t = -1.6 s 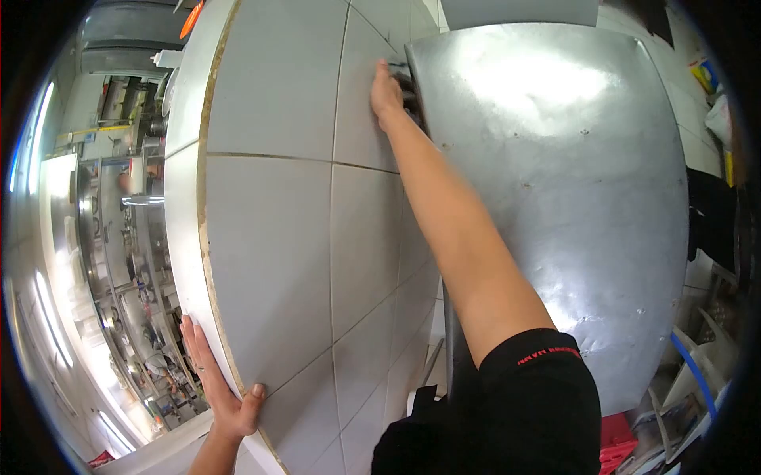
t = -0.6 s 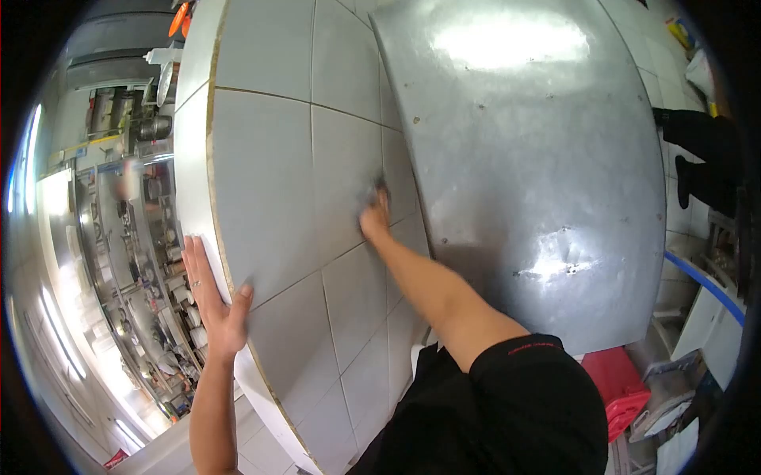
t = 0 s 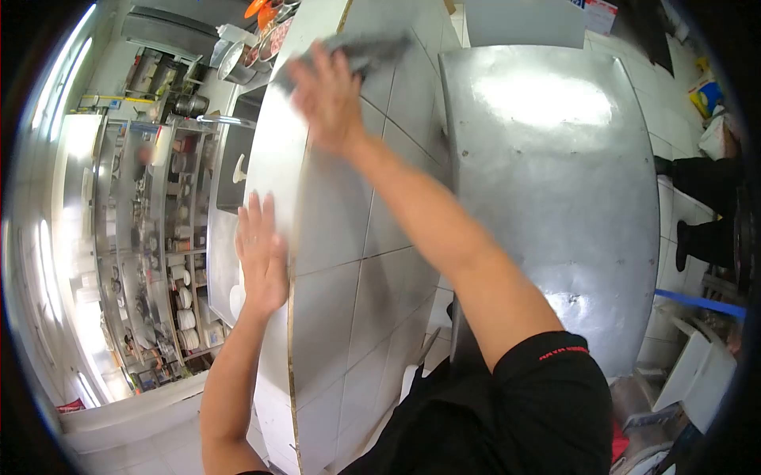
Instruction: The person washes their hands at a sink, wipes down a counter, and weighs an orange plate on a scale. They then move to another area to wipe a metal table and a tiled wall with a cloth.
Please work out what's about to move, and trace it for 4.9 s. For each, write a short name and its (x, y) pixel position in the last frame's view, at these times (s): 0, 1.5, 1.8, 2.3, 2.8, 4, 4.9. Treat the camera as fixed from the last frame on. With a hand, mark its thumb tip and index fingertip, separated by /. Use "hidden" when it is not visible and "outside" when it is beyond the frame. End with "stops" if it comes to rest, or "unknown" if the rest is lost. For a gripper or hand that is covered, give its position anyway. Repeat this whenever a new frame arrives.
grey cleaning cloth: (354, 56) (402, 326) (378, 334) (297, 275) (308, 187) (425, 47) (382, 120)
left hand: (280, 235)/(267, 198) (295, 237)/(271, 194) (277, 225)/(273, 191) (208, 239)/(213, 211) (274, 220)/(246, 188) (328, 129)/(273, 94) (331, 114)/(277, 83)
right hand: (292, 109)/(298, 70) (401, 306)/(397, 316) (361, 327)/(366, 331) (260, 260)/(261, 246) (250, 169)/(237, 131) (404, 31)/(413, 24) (367, 111)/(376, 96)

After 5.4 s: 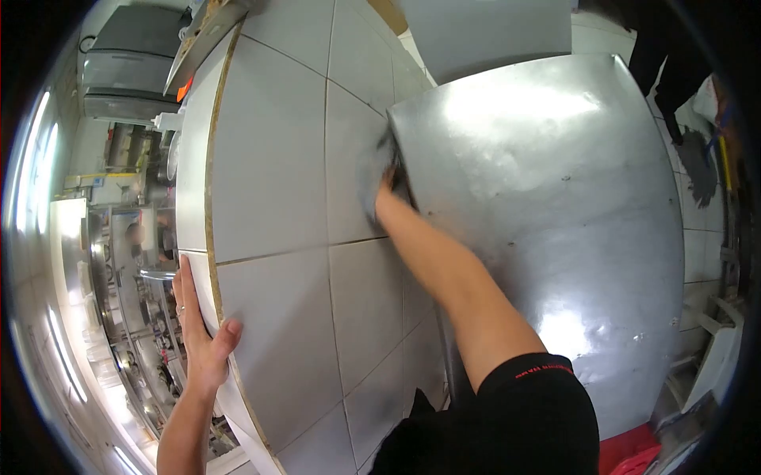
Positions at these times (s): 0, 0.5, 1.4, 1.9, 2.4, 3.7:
grey cleaning cloth: (382, 170) (344, 59) (387, 185) (300, 257) (363, 156) (357, 186)
left hand: (237, 324)/(183, 258) (238, 326)/(181, 265) (236, 317)/(182, 254) (235, 309)/(186, 248) (228, 299)/(182, 243) (235, 301)/(186, 242)
right hand: (362, 121)/(337, 109) (300, 59)/(306, 42) (370, 196)/(376, 186) (281, 280)/(276, 235) (336, 152)/(336, 141) (357, 147)/(337, 136)

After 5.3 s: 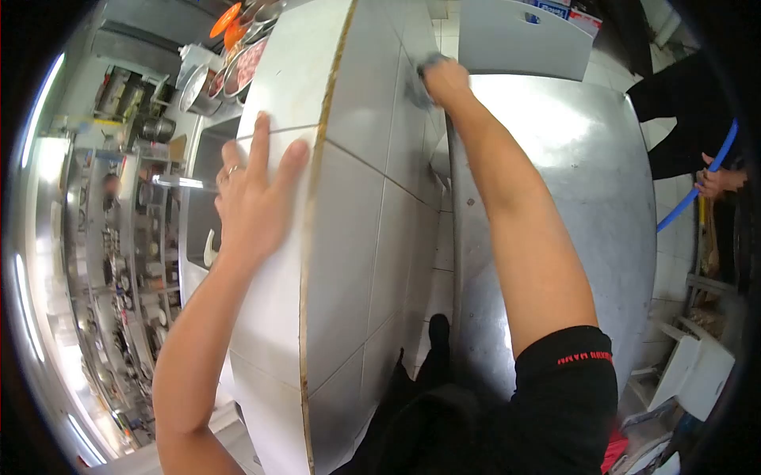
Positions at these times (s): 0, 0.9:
grey cleaning cloth: (424, 80) (452, 145)
left hand: (303, 147)/(260, 119) (317, 141)/(267, 110)
right hand: (424, 79)/(428, 80) (452, 176)/(458, 171)

